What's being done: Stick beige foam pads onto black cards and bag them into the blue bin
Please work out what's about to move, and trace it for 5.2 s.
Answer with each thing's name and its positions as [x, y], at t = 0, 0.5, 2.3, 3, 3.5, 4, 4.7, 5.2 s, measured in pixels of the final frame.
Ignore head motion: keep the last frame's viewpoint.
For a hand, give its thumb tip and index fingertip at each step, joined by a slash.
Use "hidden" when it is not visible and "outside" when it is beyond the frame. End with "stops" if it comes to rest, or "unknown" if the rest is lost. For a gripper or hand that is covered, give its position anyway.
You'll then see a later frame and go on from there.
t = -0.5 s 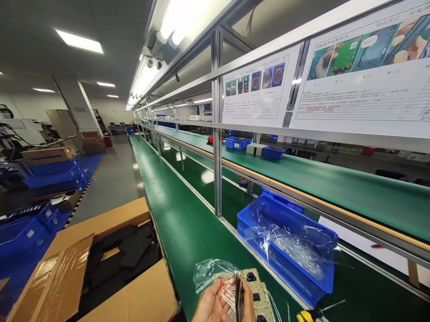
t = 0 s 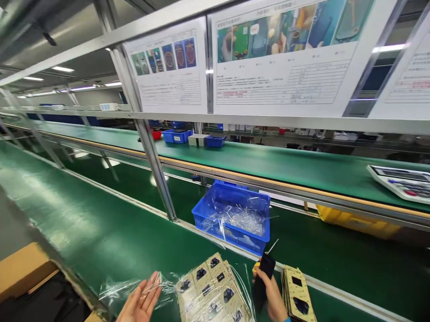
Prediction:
clear plastic bag: [138, 292] [179, 276] [245, 213] [241, 210] stops
stack of black cards with beige backing: [263, 282] [293, 282] hidden hidden [289, 275] stops
stack of bagged beige card sheets: [212, 293] [212, 293] [212, 293] [208, 298] [206, 297] [205, 289] [171, 273] [172, 271]
clear plastic card sleeve: hidden hidden hidden hidden hidden [231, 283] [220, 297] [222, 297]
left hand: [141, 289]/[146, 285] [193, 287]/[197, 287] [182, 301]/[183, 287] [192, 294]/[186, 292] [194, 295]/[188, 288] [194, 299]/[197, 257] [161, 271]/[161, 277] [169, 279]/[163, 268]
right hand: [258, 265]/[257, 260] [284, 273]/[304, 278] [242, 218]/[242, 213] [230, 296]/[234, 286] [232, 295]/[234, 294] [227, 301]/[223, 286] [241, 295]/[247, 284] [242, 294]/[238, 289]

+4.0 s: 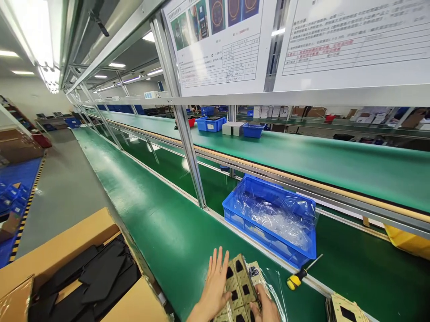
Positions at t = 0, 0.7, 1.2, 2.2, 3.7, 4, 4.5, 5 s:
stack of bagged beige card sheets: [236, 291] [205, 264] [204, 260] hidden hidden hidden hidden hidden
clear plastic card sleeve: [261, 286] [247, 294] [249, 296] [252, 280] [226, 281] [229, 285] [199, 284] [214, 284]
stack of black cards with beige backing: hidden hidden hidden hidden hidden hidden [275, 284] [249, 299]
left hand: [223, 292]/[227, 253] [194, 258]/[193, 261] [200, 265]/[194, 252] [245, 286]/[249, 290] [215, 283]/[227, 270] [217, 288]/[225, 278] [190, 276]/[199, 265] [201, 280]/[208, 266]
right hand: [256, 304]/[252, 286] [271, 301]/[277, 290] [272, 301]/[267, 293] [250, 291]/[239, 286] [244, 254]/[231, 255] [257, 267]/[247, 263] [282, 268]/[267, 259] [256, 290]/[244, 280]

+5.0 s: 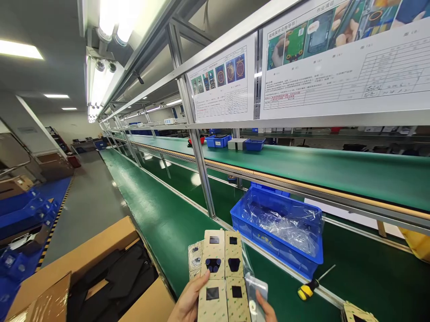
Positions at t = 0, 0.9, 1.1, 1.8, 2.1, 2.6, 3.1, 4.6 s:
clear plastic card sleeve: [224, 277] [231, 283] [221, 280] [230, 279] [222, 272] [225, 315] [223, 315] [211, 281]
stack of black cards with beige backing: [257, 298] [256, 286] [260, 286] [265, 289] [267, 291] [254, 292] [254, 293] [352, 316]
left hand: [212, 270]/[218, 263] [225, 279]/[235, 277] [219, 274]/[226, 269] [222, 270]/[227, 266] [223, 286]/[223, 269] [240, 320]/[245, 300] [237, 316]/[242, 302] [214, 277]/[212, 266]
right hand: [263, 288]/[252, 282] [256, 277]/[244, 279] [260, 275]/[254, 278] unknown

